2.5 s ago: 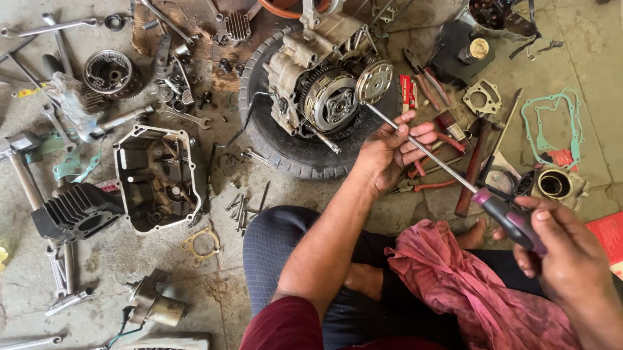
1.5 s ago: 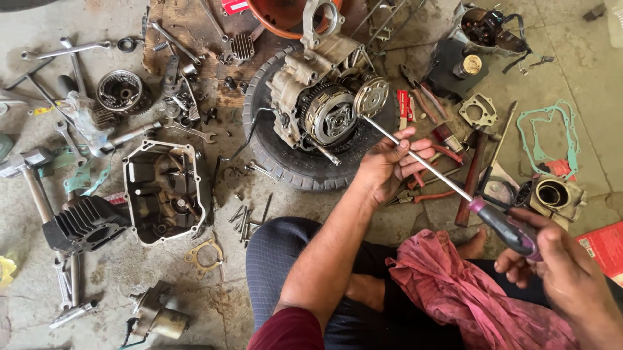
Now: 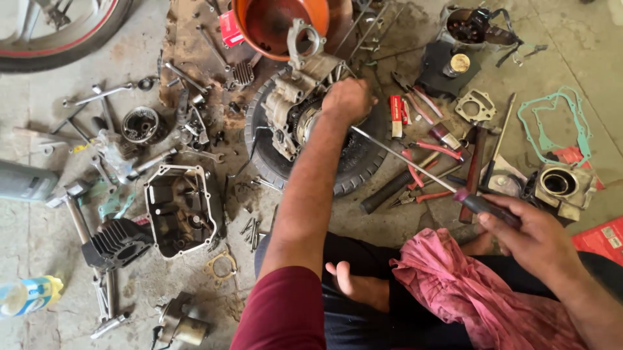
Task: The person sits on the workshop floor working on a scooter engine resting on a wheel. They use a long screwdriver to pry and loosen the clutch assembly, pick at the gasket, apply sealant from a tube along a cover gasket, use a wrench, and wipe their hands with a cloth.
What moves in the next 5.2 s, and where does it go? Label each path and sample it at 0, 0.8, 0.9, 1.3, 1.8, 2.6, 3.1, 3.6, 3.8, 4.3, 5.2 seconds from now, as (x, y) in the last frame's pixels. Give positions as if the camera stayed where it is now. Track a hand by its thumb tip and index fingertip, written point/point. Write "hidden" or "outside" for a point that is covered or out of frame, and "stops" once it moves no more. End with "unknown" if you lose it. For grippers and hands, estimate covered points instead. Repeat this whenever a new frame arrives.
long screwdriver with purple and black handle: (446, 185) (444, 189) (447, 186) (459, 147) (449, 151) (427, 183) (433, 173) (444, 150) (429, 159) (426, 157) (427, 178)
left hand: (377, 102)/(361, 91) (364, 95)/(367, 98) (367, 100)/(363, 98) (345, 79)/(333, 74) (442, 131)/(424, 133) (420, 143)/(401, 150) (413, 133)/(395, 143) (429, 105)/(414, 108) (411, 109)/(392, 117) (364, 59)/(364, 45) (365, 97)/(362, 91)
right hand: (487, 220)/(482, 203) (469, 221)/(469, 192) (467, 213)/(472, 188) (489, 184)/(490, 156) (475, 182)/(482, 160) (453, 220)/(447, 188) (467, 204)/(461, 176) (472, 187)/(470, 160) (459, 197)/(458, 167) (465, 210)/(448, 167) (452, 219)/(449, 191)

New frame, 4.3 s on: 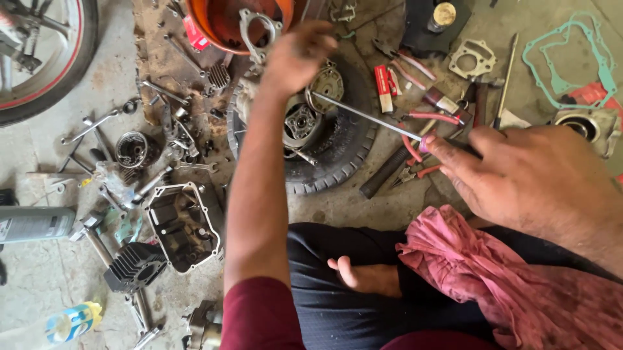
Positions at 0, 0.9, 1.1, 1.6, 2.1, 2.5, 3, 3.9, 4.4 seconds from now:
long screwdriver with purple and black handle: (409, 134) (416, 156) (419, 157) (406, 151) (407, 154) (423, 164) (447, 165) (451, 166) (441, 163)
left hand: (333, 38)/(332, 22) (351, 75)/(347, 68) (349, 73)/(347, 66) (349, 73)/(348, 66) (345, 72)/(343, 60) (322, 49)/(318, 36) (223, 245)/(220, 236) (237, 191)/(240, 194) (277, 139)/(275, 135)
right hand: (458, 186)/(434, 142) (449, 196)/(441, 166) (451, 189)/(447, 164) (458, 192)/(424, 152) (440, 179)/(438, 168) (457, 182)/(445, 168) (487, 202)/(472, 202) (481, 199)/(467, 193) (469, 196)/(456, 183)

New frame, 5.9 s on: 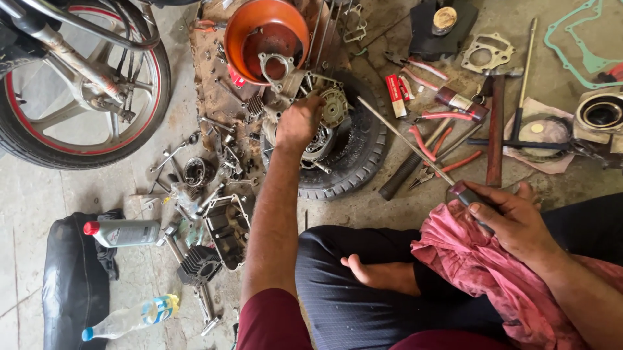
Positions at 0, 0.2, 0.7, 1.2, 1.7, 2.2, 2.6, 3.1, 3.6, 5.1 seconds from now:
long screwdriver with purple and black handle: (440, 171) (439, 172) (434, 176) (424, 178) (408, 162) (406, 159) (401, 155) (404, 140) (414, 137) (408, 155)
left hand: (320, 107)/(321, 103) (306, 116)/(324, 103) (320, 110)/(320, 107) (322, 111)/(321, 100) (320, 111)/(325, 104) (322, 114)/(326, 105) (323, 111)/(327, 105) (318, 116)/(302, 92) (362, 122)/(339, 71) (390, 121)/(386, 120)
right hand: (472, 209)/(462, 187) (471, 208)/(461, 187) (465, 215)/(460, 192) (450, 216)/(450, 187) (435, 196)/(430, 164) (431, 191)/(431, 165) (430, 192)/(423, 163) (433, 165)/(434, 146) (445, 171)/(438, 135) (438, 189)/(433, 157)

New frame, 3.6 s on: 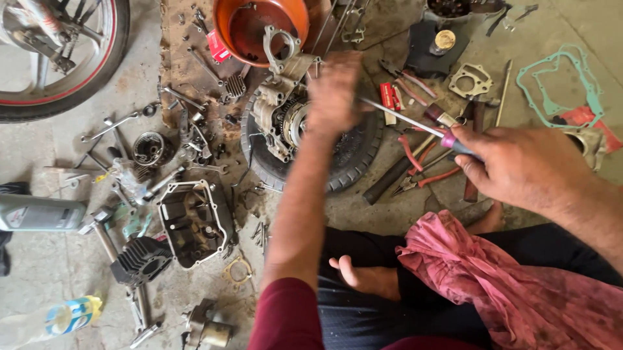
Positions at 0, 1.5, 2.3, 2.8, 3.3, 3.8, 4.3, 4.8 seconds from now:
long screwdriver with purple and black handle: (434, 131) (419, 150) (433, 140) (426, 152) (424, 152) (411, 146) (429, 127) (411, 128)
left hand: (370, 111)/(358, 52) (405, 113)/(397, 112) (419, 104)/(416, 100) (409, 115)/(408, 110) (406, 113)/(404, 109) (390, 99)/(388, 88) (398, 144)/(400, 102) (406, 114)/(389, 115)
right hand: (462, 169)/(458, 133) (450, 186)/(445, 155) (459, 169)/(464, 149) (452, 182)/(445, 156) (448, 179)/(444, 155) (440, 180)/(430, 147) (438, 154)/(442, 125) (478, 291)/(477, 268)

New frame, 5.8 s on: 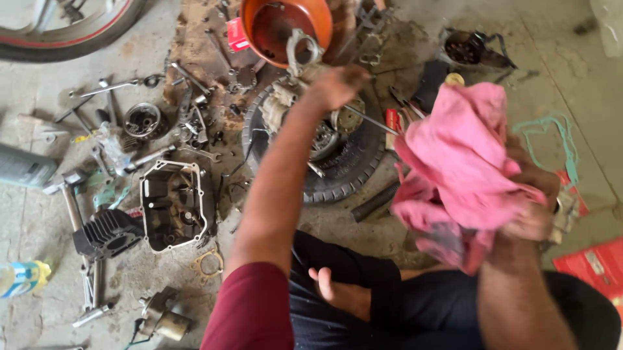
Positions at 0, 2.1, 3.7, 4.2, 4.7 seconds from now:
long screwdriver with purple and black handle: (389, 129) (363, 128) hidden (429, 127) (431, 136)
pink cloth rag: (462, 175) (430, 204) (437, 205) (595, 181) (435, 291)
left hand: (366, 76)/(364, 73) (374, 120)/(384, 108) (375, 87)/(382, 76) (379, 89)/(367, 112) (380, 93)/(373, 110)
right hand: (464, 183)/(470, 179) (492, 222)/(507, 223) (526, 208)/(499, 197) outside (562, 290)/(595, 219)

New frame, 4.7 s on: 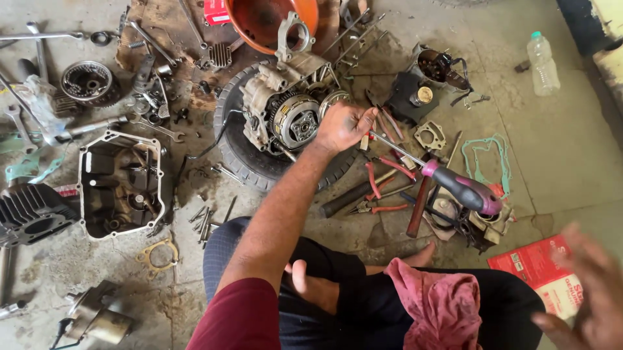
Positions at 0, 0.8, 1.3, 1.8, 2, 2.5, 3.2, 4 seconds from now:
long screwdriver with purple and black handle: (417, 160) (416, 183) (411, 203) (408, 215) (413, 211) (415, 224) (442, 183) (434, 196)
left hand: (376, 113)/(364, 127) (354, 136)/(355, 130) (355, 130)/(360, 121) (355, 131)/(359, 120) (355, 129)/(362, 117) (357, 129)/(364, 117) (346, 101)/(345, 101) (350, 129)/(345, 110)
right hand: (537, 312)/(562, 252) (504, 256)/(488, 256) unknown

